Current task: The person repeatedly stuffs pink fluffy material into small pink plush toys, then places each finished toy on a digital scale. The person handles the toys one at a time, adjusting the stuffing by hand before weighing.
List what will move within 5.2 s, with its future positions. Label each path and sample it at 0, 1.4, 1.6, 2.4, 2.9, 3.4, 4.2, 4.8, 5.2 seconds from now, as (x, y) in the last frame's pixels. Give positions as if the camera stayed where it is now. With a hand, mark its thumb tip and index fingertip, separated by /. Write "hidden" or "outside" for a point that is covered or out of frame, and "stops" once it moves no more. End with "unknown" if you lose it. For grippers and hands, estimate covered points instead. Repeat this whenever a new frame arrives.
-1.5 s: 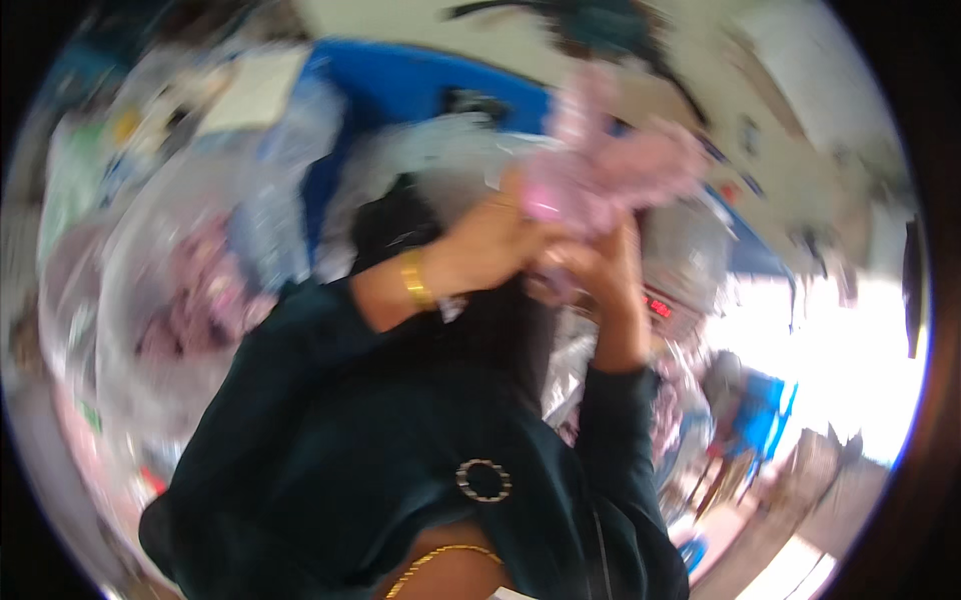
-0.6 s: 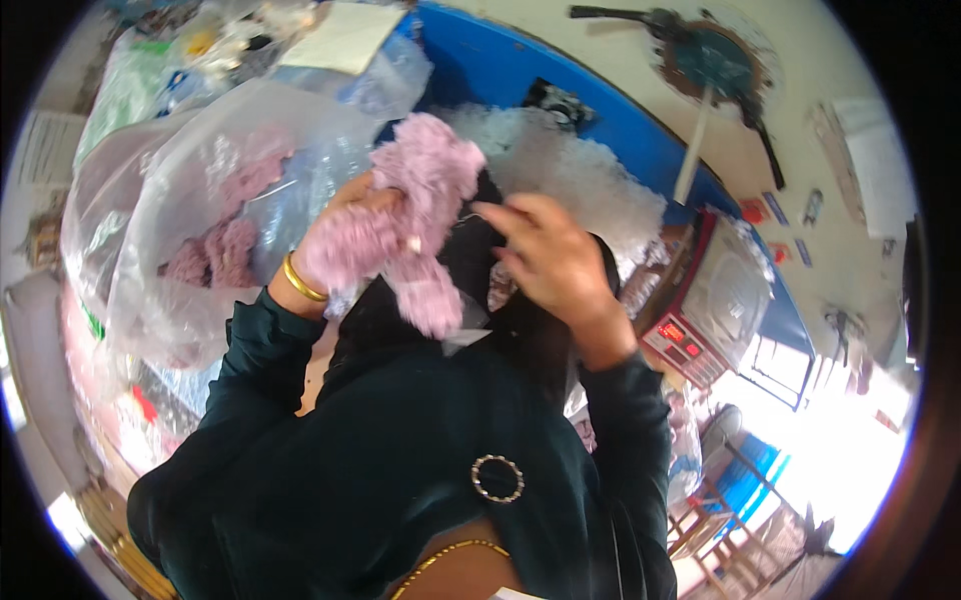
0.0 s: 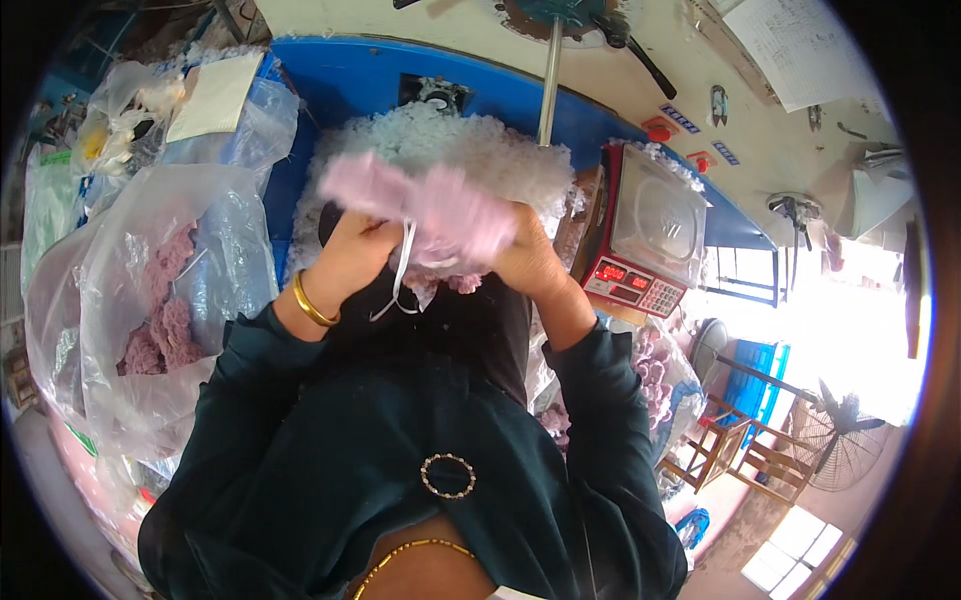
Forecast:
pink plush bunny toy: (431, 225) (543, 110) (523, 119) (546, 110) (524, 163) (442, 158) (459, 96) (452, 121) (507, 93)
left hand: (411, 228)/(420, 197) (508, 97)/(518, 95) (518, 73)/(526, 89) (547, 149)/(526, 112) (505, 160)/(506, 150) (433, 131)/(453, 143) (464, 145)/(462, 124) (485, 153)/(479, 153) (526, 124)/(527, 102)
right hand: (458, 248)/(450, 224) (541, 83)/(562, 73) (558, 48)/(573, 52) (580, 26)/(582, 21) (587, 146)/(572, 135) (434, 238)/(447, 223) (475, 86)/(475, 82) (485, 89)/(498, 93) (530, 57)/(541, 71)

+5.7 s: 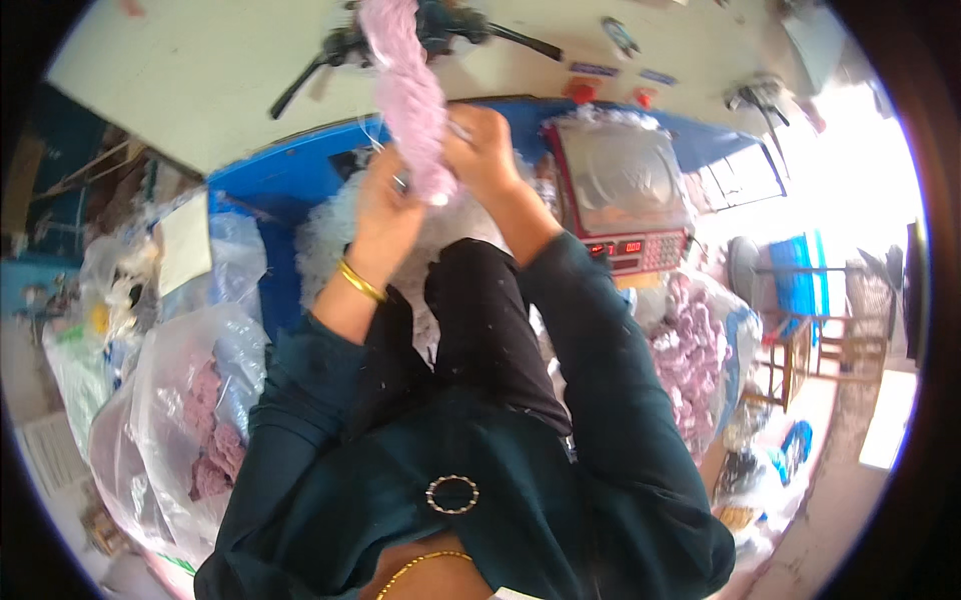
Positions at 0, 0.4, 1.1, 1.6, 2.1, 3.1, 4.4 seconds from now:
pink plush bunny toy: (413, 108) (332, 128) (342, 177) (347, 145) (326, 150) (349, 97) (622, 168)
left hand: (424, 182)/(417, 153) (359, 171)/(349, 132) (336, 212)/(330, 154) (348, 156)/(351, 133) (377, 195)/(362, 156) (336, 148)/(323, 127) (186, 366)/(184, 368)
right hand: (429, 138)/(440, 140) (356, 122)/(363, 117) (369, 158)/(382, 158) (373, 180)/(389, 142) (373, 203)/(373, 156) (344, 153)/(387, 113) (677, 162)/(679, 177)

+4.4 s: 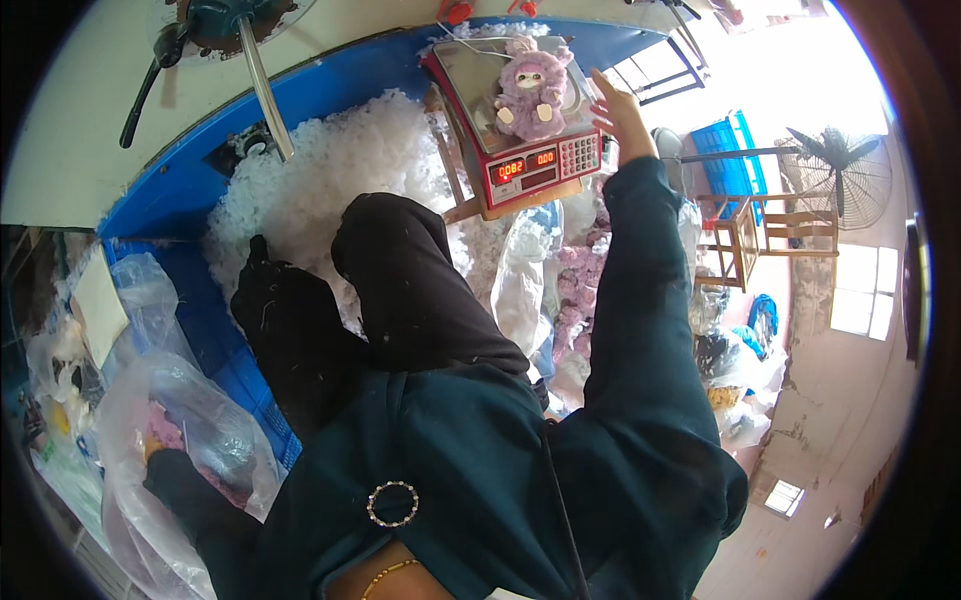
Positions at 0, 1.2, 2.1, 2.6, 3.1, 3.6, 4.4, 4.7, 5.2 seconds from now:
pink plush bunny toy: (530, 87) (303, 150) hidden hidden hidden hidden hidden hidden hidden
pink plush bunny toy: hidden (194, 425) (315, 281) (347, 301) (324, 270) (255, 143) (340, 128) (301, 98) (297, 158)
left hand: (144, 412)/(144, 414) (178, 443)/(156, 428) (302, 308)/(308, 273) (318, 301)/(293, 270) (305, 259)/(290, 230) (235, 136)/(255, 116) (305, 168)/(281, 134) (312, 145)/(262, 127) (270, 183)/(276, 164)
right hand: (590, 72)/(594, 89) (312, 211)/(311, 123) (308, 277)/(293, 238) (342, 280)/(311, 255) (345, 272)/(320, 241) (295, 138)/(300, 96) (326, 111)/(308, 90) (273, 25)/(291, 12) (326, 99)/(310, 106)

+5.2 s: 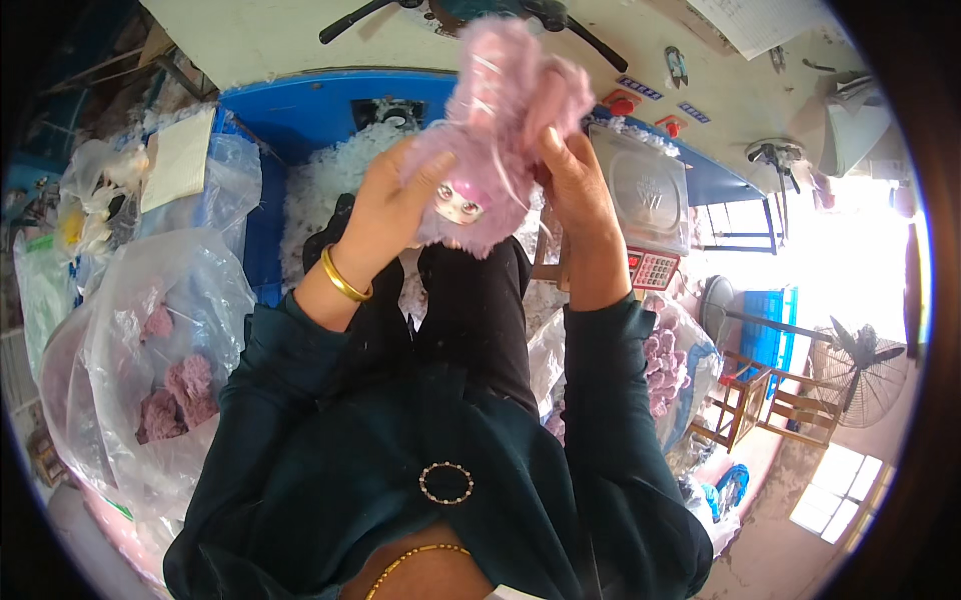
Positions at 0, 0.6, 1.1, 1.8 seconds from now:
pink plush bunny toy: (483, 157) (461, 199) (474, 105) (463, 109)
left hand: (459, 162)/(457, 149) (447, 116)/(491, 131) (493, 166)/(462, 141) (455, 96)/(468, 112)
right hand: (536, 129)/(508, 123) (473, 198)/(498, 201) (477, 60)/(490, 69) (473, 45)/(484, 57)

